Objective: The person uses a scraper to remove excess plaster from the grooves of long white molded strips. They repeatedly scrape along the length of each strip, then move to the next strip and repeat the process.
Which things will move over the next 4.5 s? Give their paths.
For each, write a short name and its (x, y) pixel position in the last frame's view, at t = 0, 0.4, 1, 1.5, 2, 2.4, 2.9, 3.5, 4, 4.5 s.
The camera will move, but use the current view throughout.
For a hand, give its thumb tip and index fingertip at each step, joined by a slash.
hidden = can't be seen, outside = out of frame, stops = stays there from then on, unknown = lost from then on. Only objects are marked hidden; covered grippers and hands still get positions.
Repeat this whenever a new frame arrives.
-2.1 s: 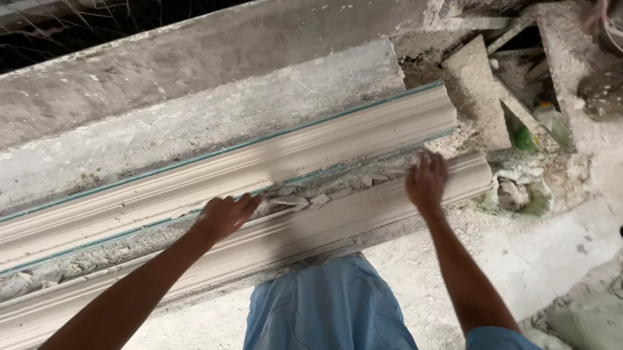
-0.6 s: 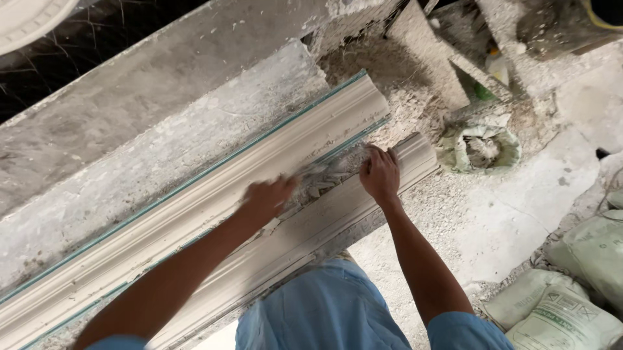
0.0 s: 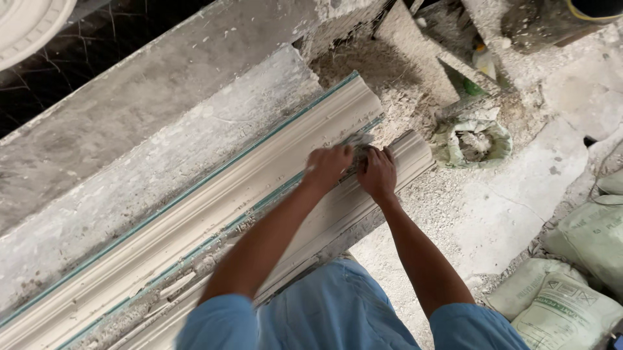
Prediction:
metal scraper with dark handle: (358, 142) (361, 141) (376, 125) (209, 274) outside outside outside outside outside outside
left hand: (339, 163)/(347, 144) (353, 156)/(350, 147) (365, 144)/(368, 125) (225, 295)/(208, 287) outside outside outside outside outside outside
right hand: (363, 158)/(364, 149) (360, 161)/(362, 152) (365, 157)/(368, 143) (376, 138)/(375, 122) (200, 282)/(190, 276) outside outside outside outside outside

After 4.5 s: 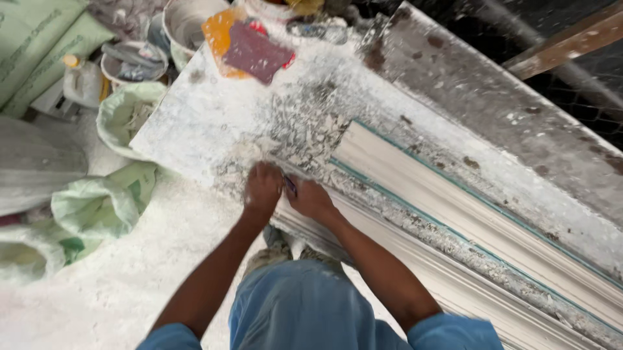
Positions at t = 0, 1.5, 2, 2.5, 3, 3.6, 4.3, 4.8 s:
metal scraper with dark handle: (289, 184) (288, 169) (287, 168) (272, 173) (294, 180) (309, 184) (323, 198) (369, 226)
left hand: (280, 181)/(281, 170) (281, 189)/(268, 169) (280, 188)/(268, 167) (269, 182)/(263, 167) (281, 190)/(285, 177) (283, 189)/(295, 188) (306, 196)/(319, 190) (350, 223)/(356, 215)
right hand: (289, 189)/(290, 183) (296, 177)/(294, 184) (291, 179)/(288, 183) (273, 168)/(268, 169) (374, 226)/(384, 215) (405, 266)/(451, 274) (398, 260)/(446, 278) (399, 262)/(448, 281)

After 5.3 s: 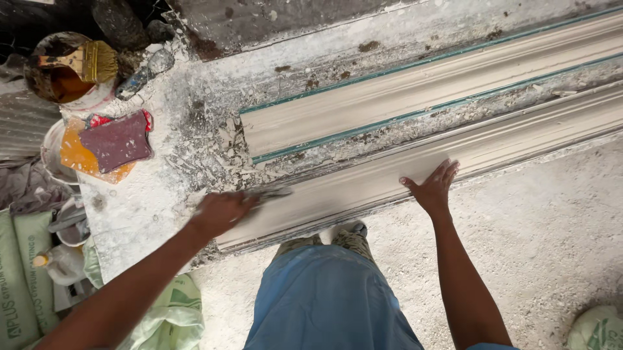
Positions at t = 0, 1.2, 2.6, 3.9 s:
metal scraper with dark handle: (271, 195) (316, 169) (327, 184) (417, 141)
left hand: (252, 212)/(260, 192) (310, 179)/(314, 180) (301, 201)/(316, 185) (411, 148)/(406, 146)
right hand: (396, 176)/(452, 155) (394, 177)/(451, 154) (395, 181)/(448, 158) (425, 180)/(437, 156)

